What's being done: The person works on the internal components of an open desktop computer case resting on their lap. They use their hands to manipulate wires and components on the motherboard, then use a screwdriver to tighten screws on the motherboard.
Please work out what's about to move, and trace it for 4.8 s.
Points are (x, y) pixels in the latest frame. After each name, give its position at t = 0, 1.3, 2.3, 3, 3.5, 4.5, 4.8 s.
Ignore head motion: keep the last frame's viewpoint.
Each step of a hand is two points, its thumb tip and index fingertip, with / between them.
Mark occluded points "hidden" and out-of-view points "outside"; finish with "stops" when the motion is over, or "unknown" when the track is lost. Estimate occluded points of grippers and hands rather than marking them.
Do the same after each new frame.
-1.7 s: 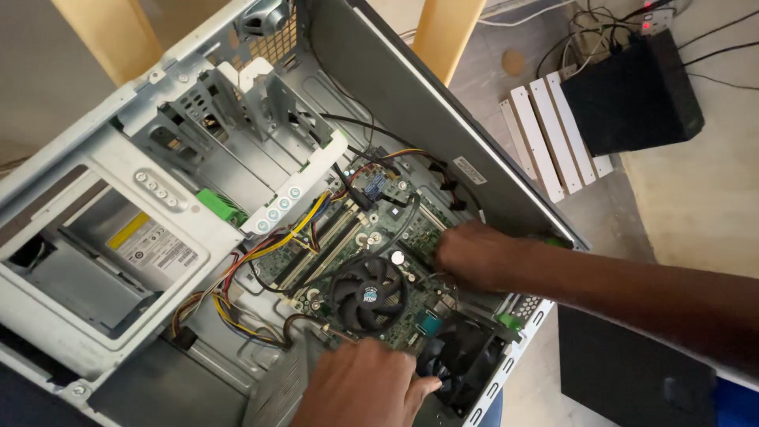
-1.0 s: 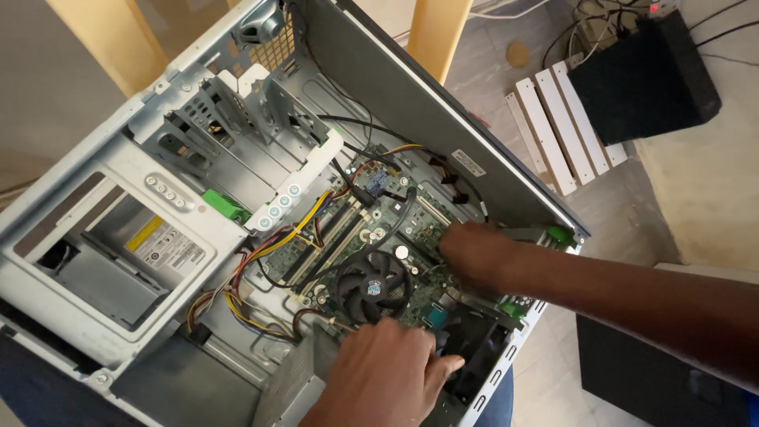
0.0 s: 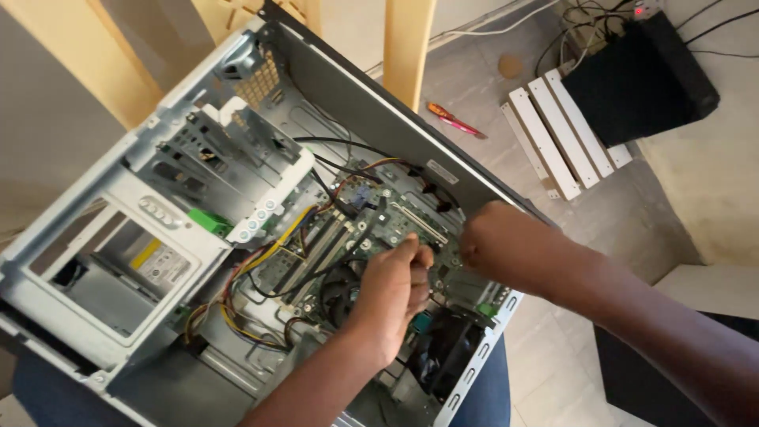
handful of small silver screws: hidden hidden hidden hidden hidden (415, 355) (380, 350)
small silver screw: hidden hidden hidden hidden hidden (425, 338) (488, 262)
left hand: (414, 236)/(428, 267) (382, 337)/(355, 379) (386, 338)/(357, 380) (387, 336)/(352, 378) (362, 322)/(379, 359) (392, 283)/(462, 270) (371, 289)/(417, 290)
right hand: (483, 255)/(499, 261) (450, 275)/(450, 283) (440, 280)/(448, 281) (449, 277)/(462, 276) (458, 265)/(460, 272) (436, 349)/(432, 335) (491, 270)/(496, 266)

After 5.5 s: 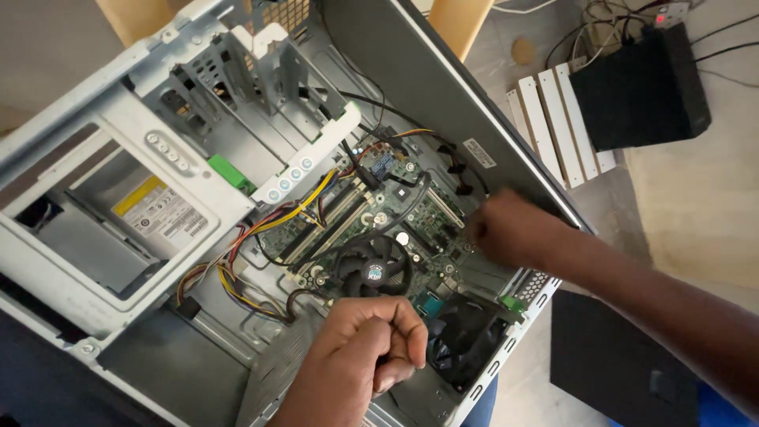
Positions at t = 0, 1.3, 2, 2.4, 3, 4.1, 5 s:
left hand: (388, 332)/(418, 364) (359, 336)/(382, 370) (361, 333)/(384, 365) (364, 322)/(388, 363) (361, 336)/(382, 365) (365, 333)/(387, 363) outside/(366, 401)
right hand: (487, 234)/(490, 254) (480, 234)/(486, 240) (477, 240)/(477, 253) (480, 242)/(482, 250) (485, 236)/(486, 243) (482, 244)/(483, 249) (384, 394)/(388, 426)

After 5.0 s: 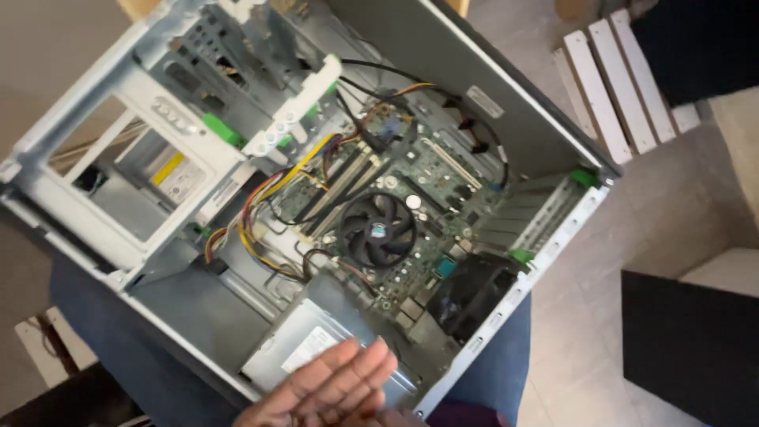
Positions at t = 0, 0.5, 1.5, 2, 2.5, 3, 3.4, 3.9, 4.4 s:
right hand: (360, 339)/(364, 369) (355, 356)/(337, 373) (408, 318)/(410, 317) (398, 328)/(406, 335) (400, 324)/(410, 329) (404, 323)/(410, 330) (408, 325)/(408, 332) (401, 331)/(409, 333) (399, 319)/(402, 325)

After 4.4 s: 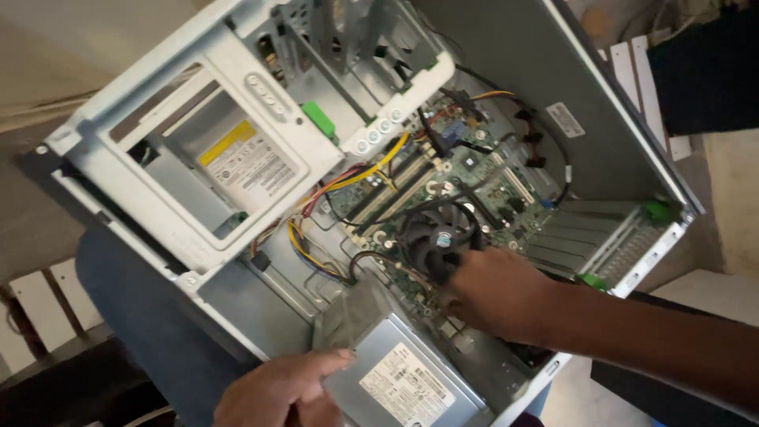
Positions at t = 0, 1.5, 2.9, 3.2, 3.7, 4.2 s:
handful of small silver screws: hidden hidden (383, 328) (408, 360) (390, 355) hidden
left hand: (335, 330)/(323, 330) (332, 393)/(373, 370) (362, 266)/(409, 228) (357, 279)/(451, 232) (371, 279)/(413, 265) (307, 262)/(355, 278)
right hand: (450, 317)/(451, 322) (442, 305)/(447, 311) (476, 387)/(475, 362) (432, 371)/(417, 354) (584, 346)/(560, 319) (536, 176)/(529, 174)

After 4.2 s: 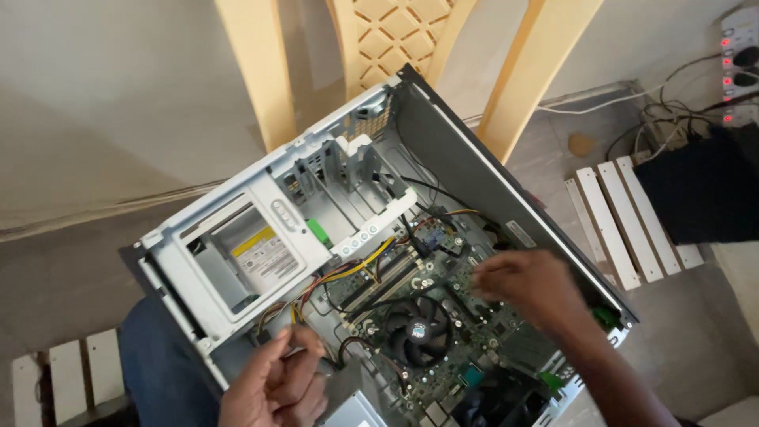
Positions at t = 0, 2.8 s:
left hand: (283, 335)/(317, 351) (381, 360)/(429, 371)
right hand: (476, 279)/(473, 277) (221, 404)/(223, 398)

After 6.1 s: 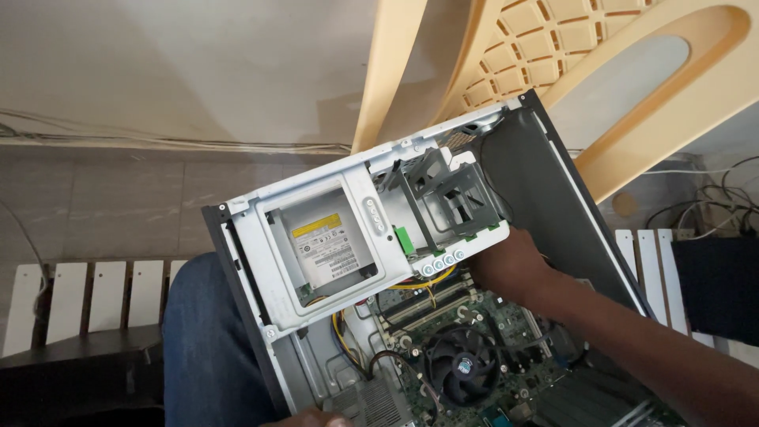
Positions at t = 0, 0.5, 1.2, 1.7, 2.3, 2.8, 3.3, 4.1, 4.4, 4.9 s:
small silver screw: hidden hidden hidden hidden hidden hidden hidden (421, 407) (413, 404) (409, 381)
right hand: (474, 258)/(481, 260) (470, 255)/(474, 243) (472, 258)/(478, 259) (503, 423)/(480, 403) outside unknown

